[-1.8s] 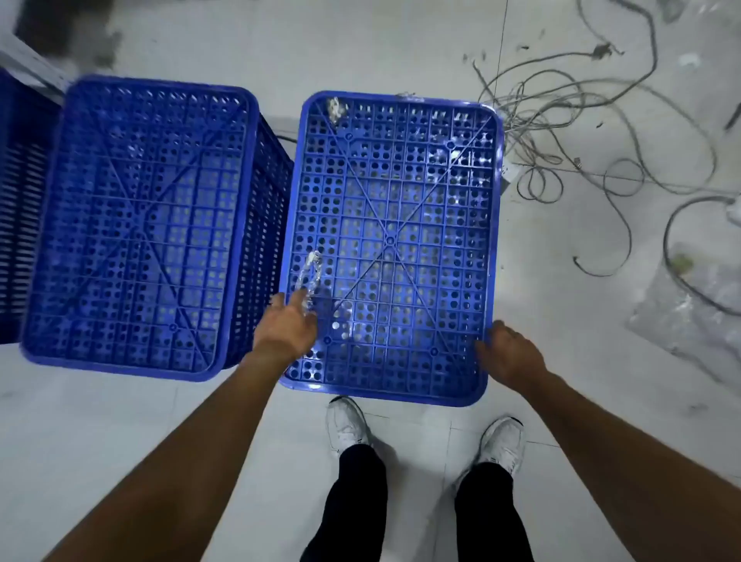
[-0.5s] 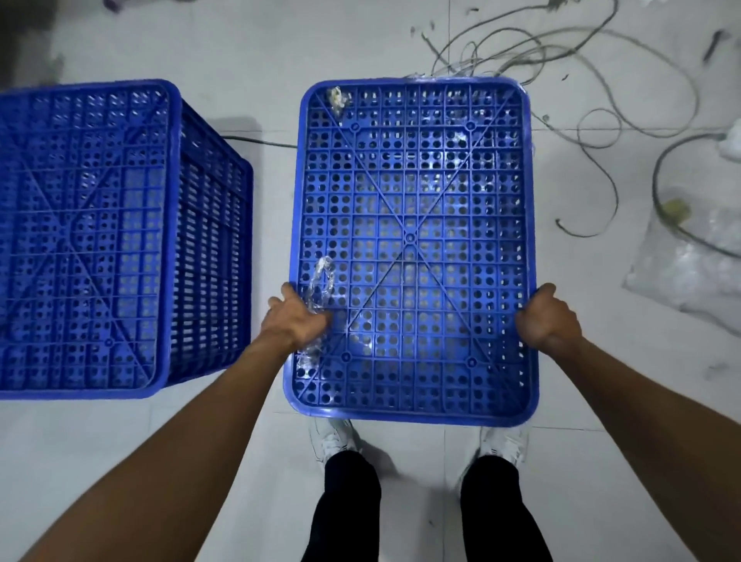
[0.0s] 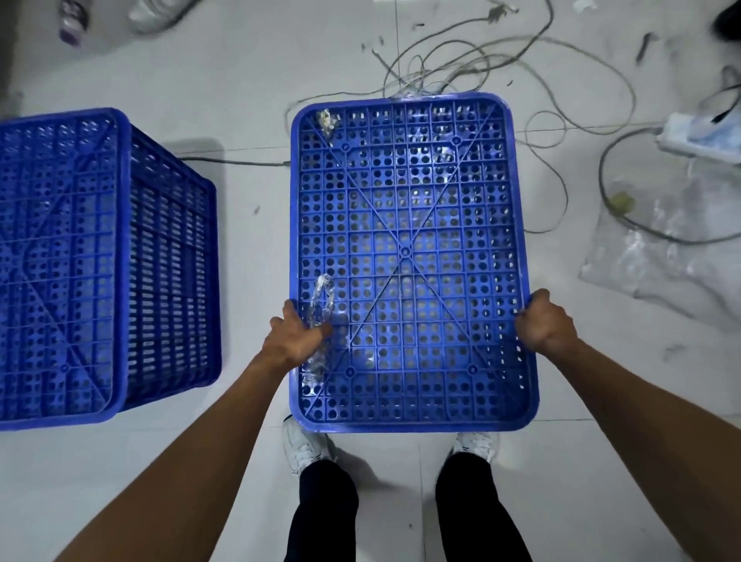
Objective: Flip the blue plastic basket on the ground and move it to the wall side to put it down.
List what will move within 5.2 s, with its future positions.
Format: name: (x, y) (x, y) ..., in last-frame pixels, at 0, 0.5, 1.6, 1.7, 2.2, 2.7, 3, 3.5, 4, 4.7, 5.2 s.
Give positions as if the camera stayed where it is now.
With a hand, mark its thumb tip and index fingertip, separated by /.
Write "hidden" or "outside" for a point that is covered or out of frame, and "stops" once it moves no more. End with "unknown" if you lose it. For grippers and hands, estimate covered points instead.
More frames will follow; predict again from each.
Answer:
blue plastic basket: (408, 257) (417, 251) (312, 258) (301, 255) (250, 282) (276, 279) (344, 287) (424, 273) (412, 270) (325, 265) (296, 288)
left hand: (335, 322)/(290, 301) (346, 327)/(311, 301) (264, 263)/(238, 260) (221, 268)/(200, 269) (155, 312)/(149, 318) (181, 304)/(174, 313) (238, 301)/(231, 310) (312, 299)/(312, 297) (336, 284)/(317, 259) (301, 254)/(276, 265) (188, 288)/(181, 291)
right hand: (521, 316)/(536, 309) (540, 304)/(553, 296) (297, 305)/(314, 287) (330, 292)/(344, 275) (334, 283)/(356, 303) (357, 260)/(379, 307) (428, 275)/(447, 327) (524, 268)/(537, 326) (502, 282)/(520, 321) (267, 323)/(283, 301) (387, 297)/(408, 292)

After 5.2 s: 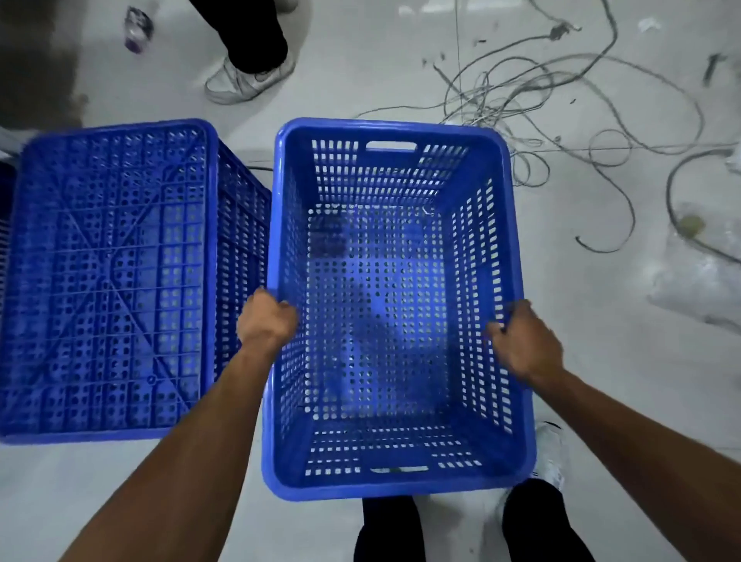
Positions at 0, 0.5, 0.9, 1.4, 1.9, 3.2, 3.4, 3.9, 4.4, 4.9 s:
blue plastic basket: (394, 307) (375, 305) (376, 302) (404, 324) (471, 406) hidden hidden hidden outside outside
left hand: (284, 303)/(273, 305) (264, 307)/(249, 306) (263, 310)/(242, 299) (269, 310)/(244, 299) (149, 387)/(108, 358) unknown
right hand: (492, 320)/(509, 314) (484, 294)/(493, 298) (481, 296)/(493, 299) (534, 295)/(544, 296) outside unknown

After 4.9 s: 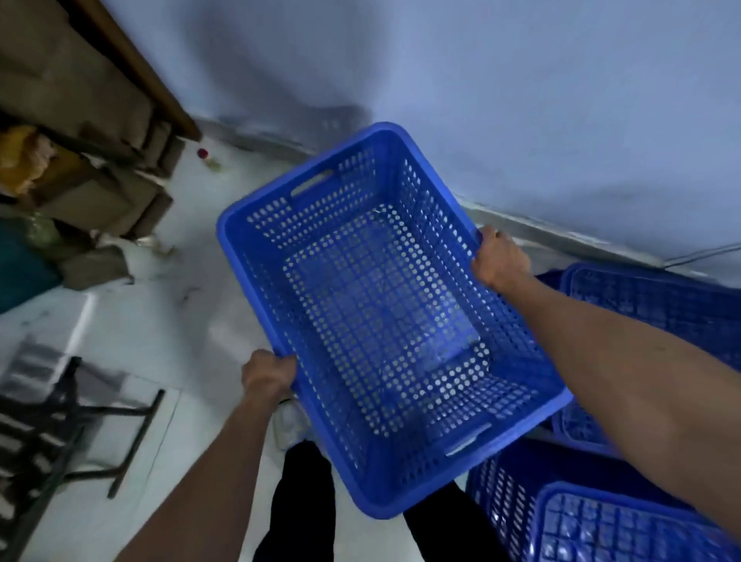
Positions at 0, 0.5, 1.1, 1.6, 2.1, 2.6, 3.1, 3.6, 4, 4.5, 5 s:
blue plastic basket: (388, 319) (383, 299) (391, 287) (393, 289) (393, 287) (365, 250) (366, 236) (369, 233) (375, 231) stops
left hand: (294, 358)/(284, 373) (345, 362)/(343, 372) (362, 354)/(353, 376) (342, 368)/(338, 345) (327, 345)/(331, 341) (310, 314)/(314, 312) (312, 300)/(316, 299) (306, 307)/(316, 288) (327, 326)/(331, 301) (462, 438)/(443, 415) outside
right hand: (480, 258)/(485, 238) (446, 226)/(455, 208) (410, 310)/(414, 277) (395, 395)/(396, 374) (410, 390)/(401, 367) (404, 338)/(392, 322) (409, 346)/(398, 326) (404, 335)/(403, 317) (464, 386)/(462, 360) outside/(639, 530) outside

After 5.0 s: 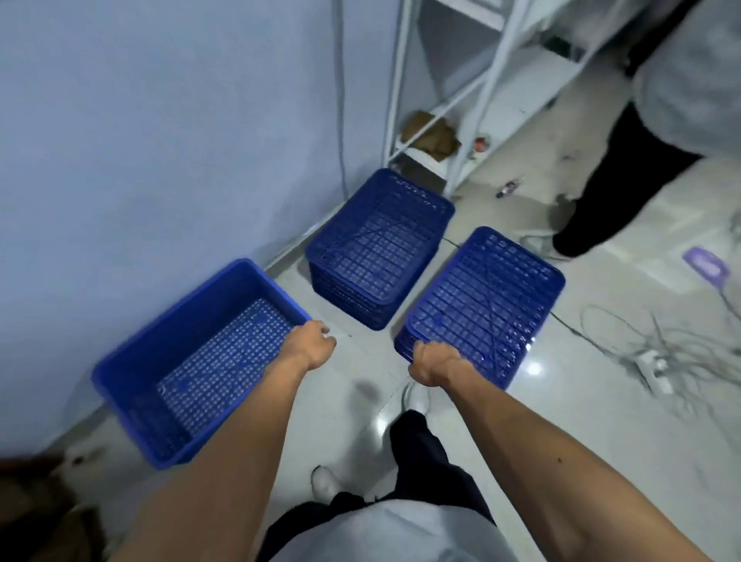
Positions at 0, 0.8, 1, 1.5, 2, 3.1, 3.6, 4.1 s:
blue plastic basket: (484, 307) (484, 307) (484, 307) (484, 307) (468, 315) (493, 353) (503, 375) (498, 374)
left hand: (330, 339)/(327, 331) (516, 343)/(507, 343) (509, 330)/(501, 330) (473, 299)/(468, 301) (439, 304)/(431, 291) (451, 335)/(447, 326) (464, 363)/(459, 353) (496, 366)/(495, 344)
right hand: (418, 360)/(425, 348) (628, 421)/(625, 422) (611, 408)/(613, 413) (547, 367)/(548, 375) (518, 358)/(524, 364) (540, 402)/(552, 407) (556, 434)/(568, 438) (566, 426)/(575, 429)

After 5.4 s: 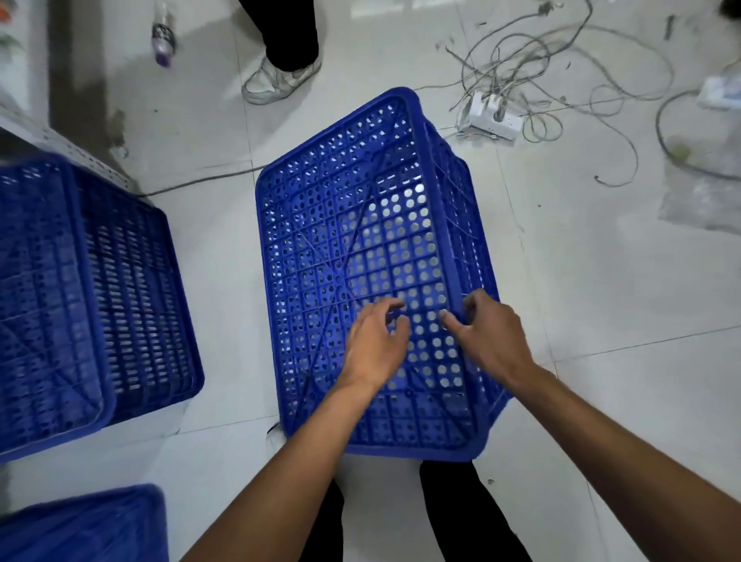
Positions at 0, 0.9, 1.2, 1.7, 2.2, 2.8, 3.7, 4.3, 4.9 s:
blue plastic basket: (376, 278) (283, 295) (272, 294) (324, 280) (403, 265) (355, 264) (287, 290) (258, 303) (252, 301)
left hand: (405, 312)/(402, 299) (196, 312)/(193, 331) (189, 317)/(187, 333) (241, 301)/(238, 318) (319, 283)/(313, 297) (302, 272)/(295, 270) (204, 312)/(191, 314) (173, 339)/(167, 335) (177, 337)/(157, 329)
right hand: (441, 310)/(465, 314) (358, 316)/(376, 298) (353, 292)/(379, 289) (409, 268)/(402, 291) (486, 262)/(481, 285) (422, 263)/(439, 291) (304, 341)/(316, 348) (339, 315)/(348, 310) (353, 290)/(368, 286)

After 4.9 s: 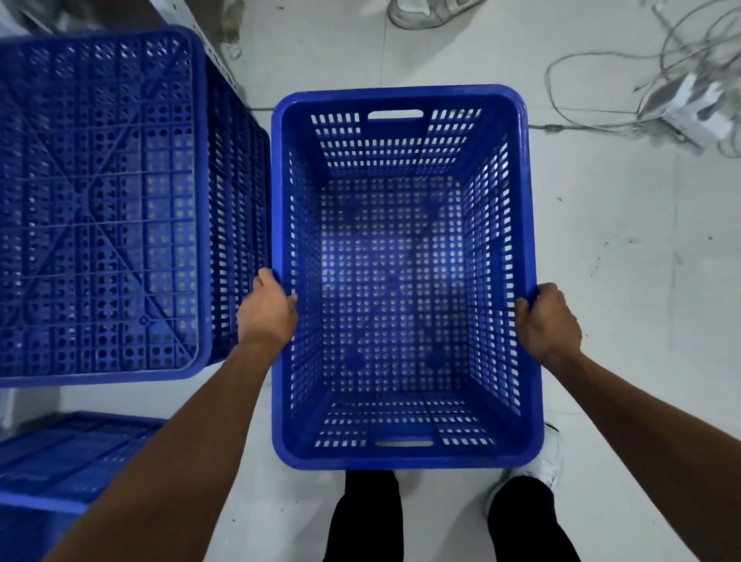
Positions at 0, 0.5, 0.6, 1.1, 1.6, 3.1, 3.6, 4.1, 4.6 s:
blue plastic basket: (402, 280) (404, 288) (409, 293) (500, 390) hidden hidden hidden outside outside
left hand: (292, 295)/(270, 279) (288, 280)/(265, 270) (286, 273)/(262, 266) (261, 333)/(209, 324) unknown
right hand: (522, 297)/(536, 296) (535, 293)/(546, 294) (550, 290)/(556, 294) outside unknown

